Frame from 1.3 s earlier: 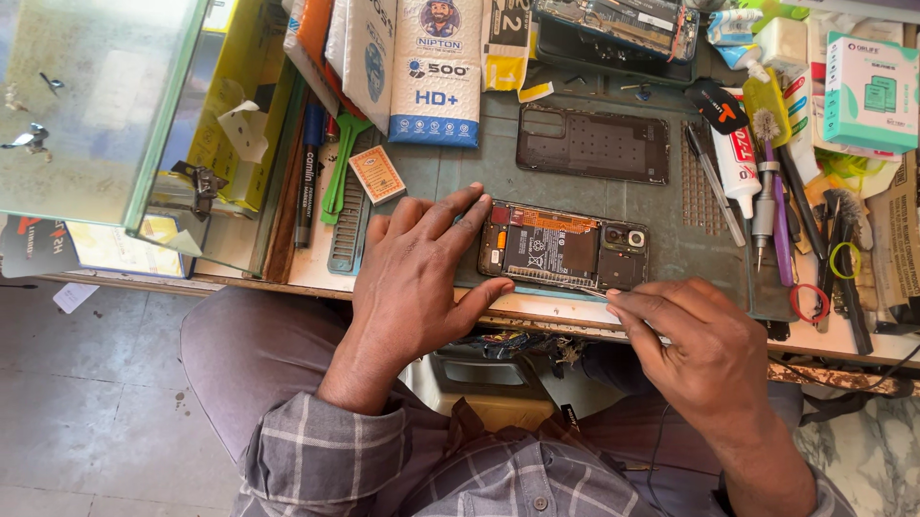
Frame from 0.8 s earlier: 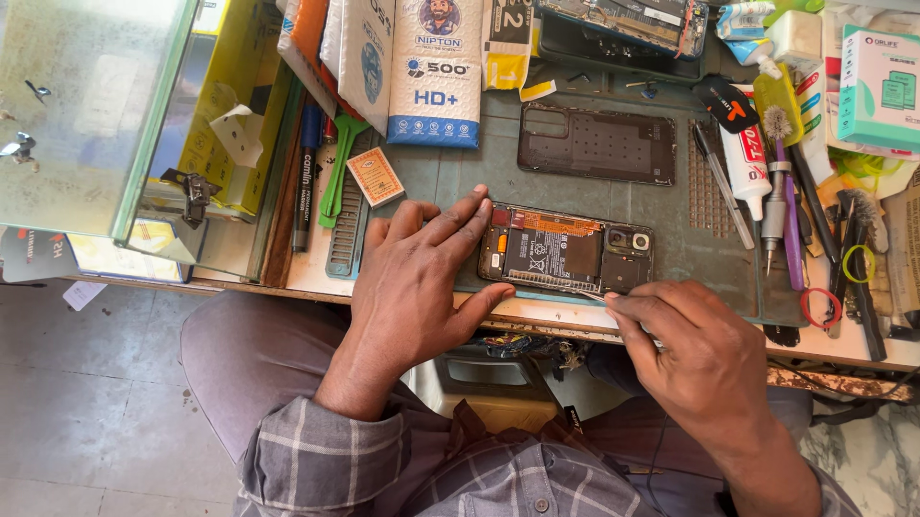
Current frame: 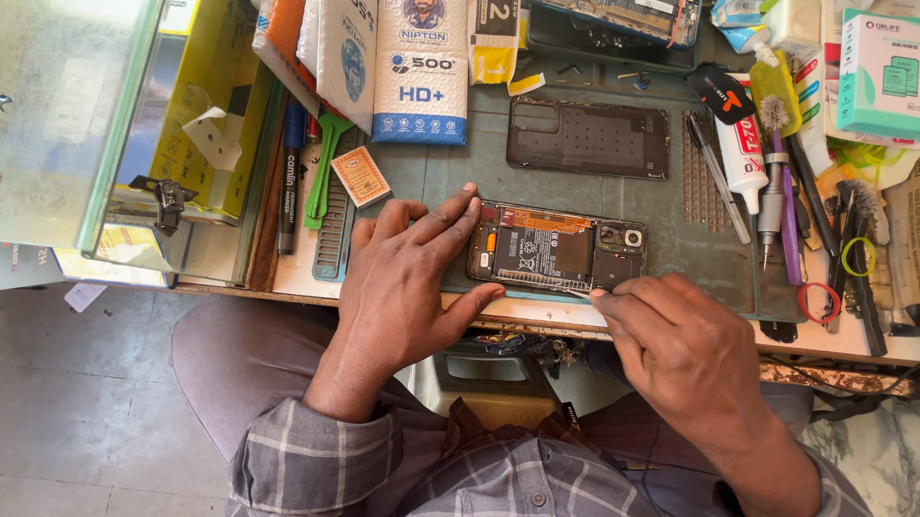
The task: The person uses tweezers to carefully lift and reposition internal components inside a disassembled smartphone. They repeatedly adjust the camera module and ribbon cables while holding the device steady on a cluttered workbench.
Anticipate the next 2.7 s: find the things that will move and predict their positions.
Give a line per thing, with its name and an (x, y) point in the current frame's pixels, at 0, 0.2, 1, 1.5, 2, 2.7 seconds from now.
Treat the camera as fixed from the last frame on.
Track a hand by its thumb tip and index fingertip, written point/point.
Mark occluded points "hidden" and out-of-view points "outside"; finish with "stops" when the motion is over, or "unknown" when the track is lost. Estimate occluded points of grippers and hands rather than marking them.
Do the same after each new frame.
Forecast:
thin metal tweezers: (584, 294) (579, 294) (570, 292) (564, 293) (570, 294) (607, 292)
left hand: (496, 294)/(471, 203) (497, 294)/(472, 203) (498, 295)/(473, 204) (497, 296)/(473, 208) (496, 293)/(472, 204) (557, 297)/(552, 281)
right hand: (608, 317)/(602, 300) (606, 318)/(597, 299) (599, 315)/(589, 300) (589, 315)/(581, 299) (592, 309)/(588, 298) (601, 299)/(602, 281)

